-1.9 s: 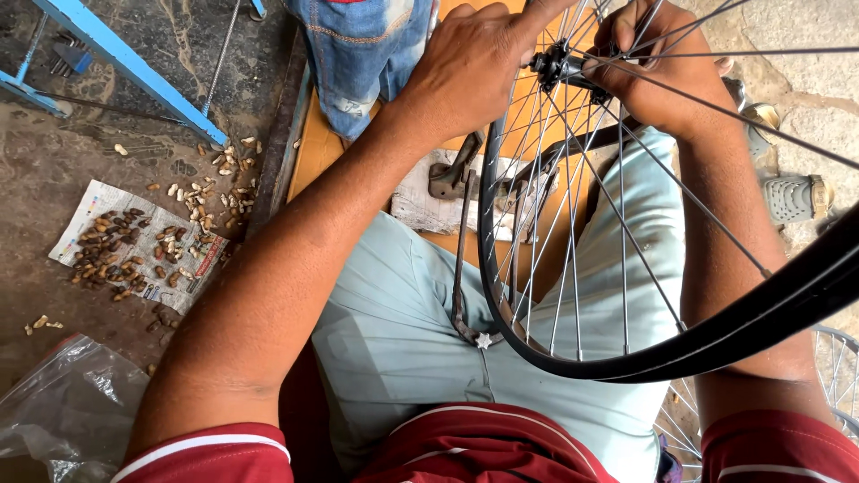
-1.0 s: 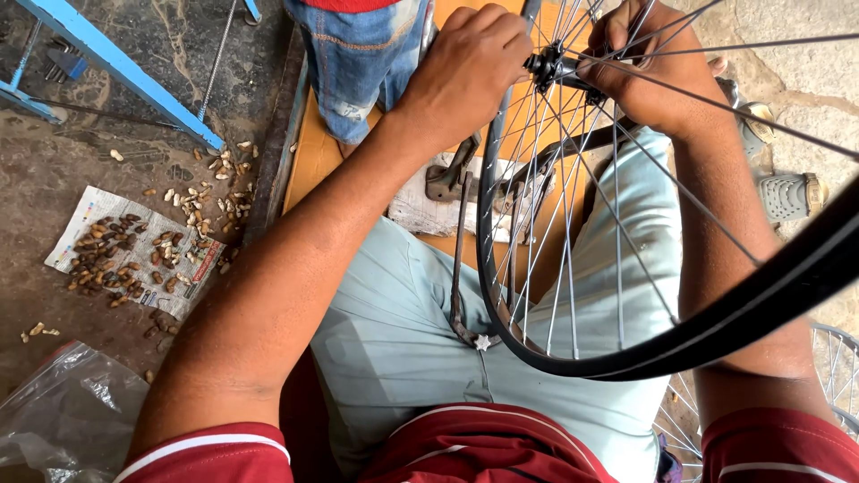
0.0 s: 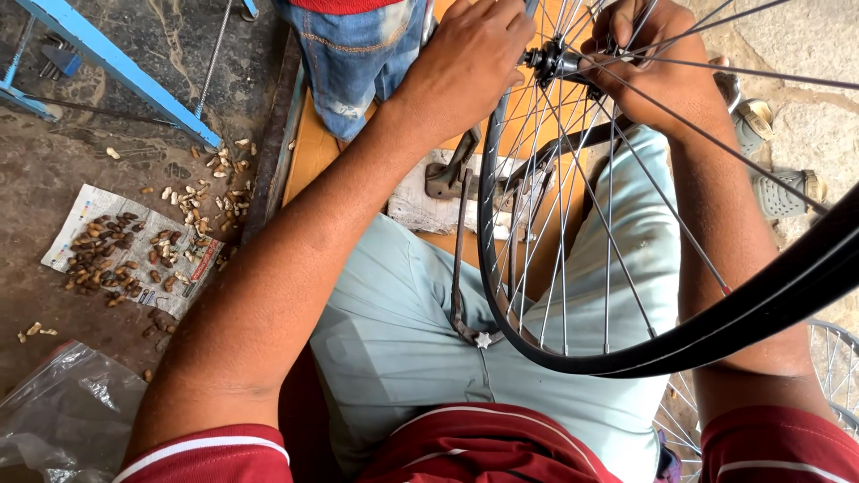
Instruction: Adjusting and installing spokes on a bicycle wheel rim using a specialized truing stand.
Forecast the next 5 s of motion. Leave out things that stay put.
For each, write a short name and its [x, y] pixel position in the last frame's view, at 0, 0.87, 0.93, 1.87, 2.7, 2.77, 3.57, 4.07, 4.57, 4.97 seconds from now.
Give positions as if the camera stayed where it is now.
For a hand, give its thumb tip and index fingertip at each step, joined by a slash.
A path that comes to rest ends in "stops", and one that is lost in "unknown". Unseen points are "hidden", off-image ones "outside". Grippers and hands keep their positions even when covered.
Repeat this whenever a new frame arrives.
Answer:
black-rimmed spoked bicycle wheel: [574, 64] [571, 58] [569, 62] [578, 102] [563, 103] [566, 96] [567, 99] [572, 101] [578, 91] [589, 95]
left hand: [522, 66]/[518, 48] [521, 74]/[517, 48] [513, 64]/[517, 45] [520, 104]/[518, 85] [517, 99]/[517, 78] [520, 102]/[521, 75] [520, 100]/[508, 87] [517, 99]/[499, 87] [512, 95]/[526, 66] [523, 80]/[525, 69]
right hand: [587, 64]/[625, 57] [602, 59]/[601, 38] [598, 61]/[602, 44] [646, 116]/[662, 37] [608, 136]/[615, 121] [608, 143]/[615, 125] [599, 142]/[603, 131] [595, 140]/[605, 127] [623, 120]/[633, 110] [623, 113]/[630, 96]

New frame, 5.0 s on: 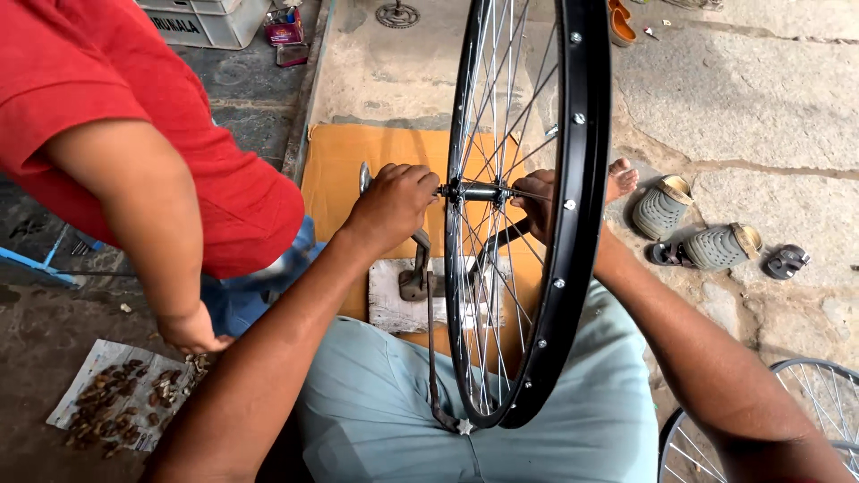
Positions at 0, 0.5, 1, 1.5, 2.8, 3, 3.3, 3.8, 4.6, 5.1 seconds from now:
left hand: [432, 192]/[431, 185] [430, 194]/[424, 183] [435, 202]/[427, 198] [451, 164]/[418, 203] [428, 194]/[422, 196] [424, 207]/[426, 185] [424, 188]/[422, 178] [429, 196]/[422, 188] [425, 197]/[421, 190] [432, 193]/[423, 189]

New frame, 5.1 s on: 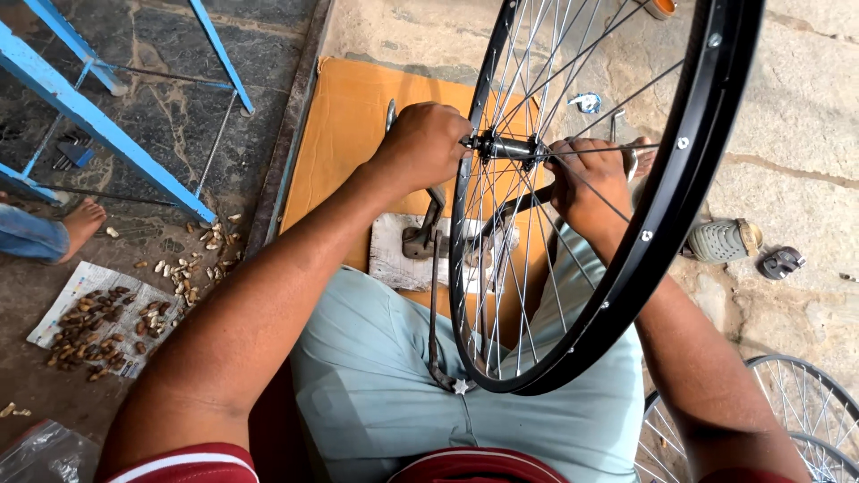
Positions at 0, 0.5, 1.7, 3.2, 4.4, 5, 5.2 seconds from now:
black-rimmed spoked bicycle wheel: [513, 149] [508, 152] [482, 165] [504, 158] stops
left hand: [468, 150]/[459, 145] [465, 158]/[458, 150] [452, 151]/[445, 155] [366, 251]/[369, 240] [395, 367]/[408, 359] [440, 329]/[425, 313] [444, 316]/[435, 300]
right hand: [555, 169]/[554, 149] [551, 186]/[549, 153] [598, 118]/[586, 120] [472, 200]/[470, 192] [520, 433]/[508, 414] [481, 336]/[484, 319] [472, 326]/[476, 315]

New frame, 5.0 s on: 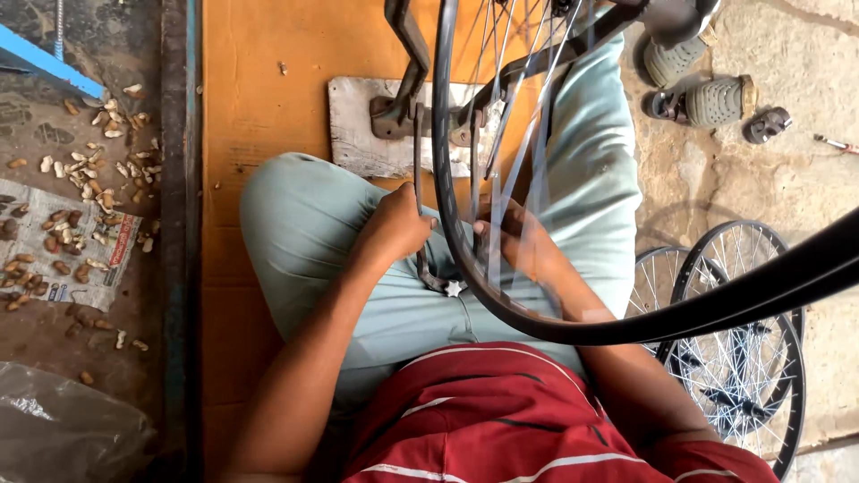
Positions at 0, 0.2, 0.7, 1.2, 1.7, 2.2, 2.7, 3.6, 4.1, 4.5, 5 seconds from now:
black-rimmed spoked bicycle wheel: [557, 27] [557, 27] [557, 27] outside outside outside outside outside outside outside outside
round metal spoke wrench: hidden hidden hidden hidden hidden hidden hidden [424, 186] [452, 212] [468, 215] [467, 224]
left hand: [434, 220]/[413, 202] [437, 205]/[424, 186] [435, 201]/[416, 193] [439, 201]/[421, 187] [439, 202]/[420, 185] [438, 202]/[419, 185] [439, 200]/[417, 180] [431, 200]/[415, 178] [453, 208]/[464, 196] [460, 211]/[468, 191] [463, 240]/[477, 211]
right hand: [478, 226]/[479, 206] [468, 215]/[468, 200] [479, 264]/[475, 225] [495, 303]/[481, 264] [498, 300]/[485, 265] [498, 303]/[490, 270] [495, 308]/[481, 276] [528, 216]/[511, 216] [485, 183]/[479, 143] [483, 184]/[473, 146] [482, 189]/[472, 151]

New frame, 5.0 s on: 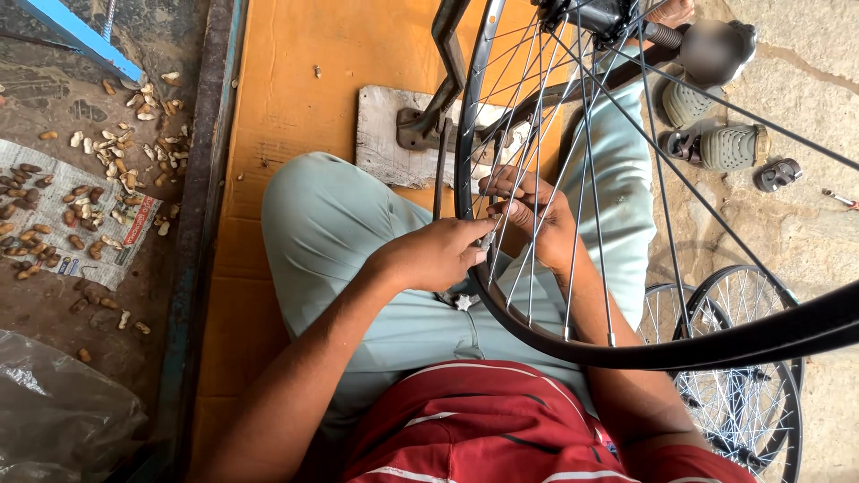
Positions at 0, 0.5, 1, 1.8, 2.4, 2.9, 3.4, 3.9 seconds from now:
round metal spoke wrench: [485, 239] [491, 243] [493, 260] [462, 199] [479, 229] [477, 239] [485, 209] [495, 266]
left hand: [480, 253]/[495, 227] [511, 269]/[485, 243] [489, 259]/[516, 255] [470, 210]/[480, 196] [485, 241]/[475, 226] [480, 242]/[500, 229] [468, 195]/[475, 177] [514, 293]/[492, 268]
right hand: [505, 206]/[496, 169] [504, 207]/[494, 176] [508, 209]/[497, 182] [511, 213]/[497, 188] [513, 209]/[496, 183] [510, 211]/[496, 184] [506, 210]/[494, 190] [507, 209]/[495, 179]

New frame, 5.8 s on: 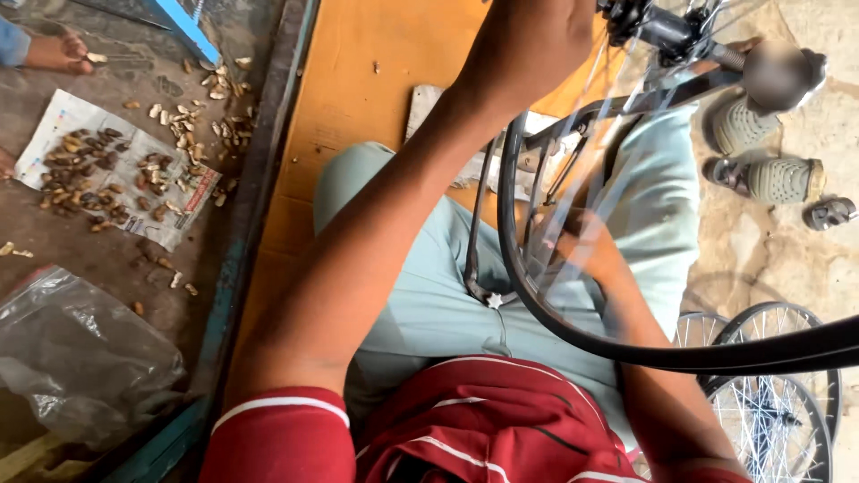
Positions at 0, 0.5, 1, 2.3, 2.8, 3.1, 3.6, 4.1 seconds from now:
black-rimmed spoked bicycle wheel: [666, 32] [685, 53] [685, 53] [589, 66] [689, 34] [755, 52] [742, 36] [713, 33]
left hand: [581, 3]/[573, 13] [508, 202]/[497, 186] [508, 215]/[488, 193] [497, 266]/[509, 227] [506, 276]/[526, 243] [554, 304]/[576, 261] [525, 304]/[545, 262] [520, 281]/[531, 252]
right hand: [545, 216]/[542, 219] [535, 225]/[528, 224] [535, 230]/[530, 222] [535, 219]/[533, 223] [527, 226]/[524, 232] stops

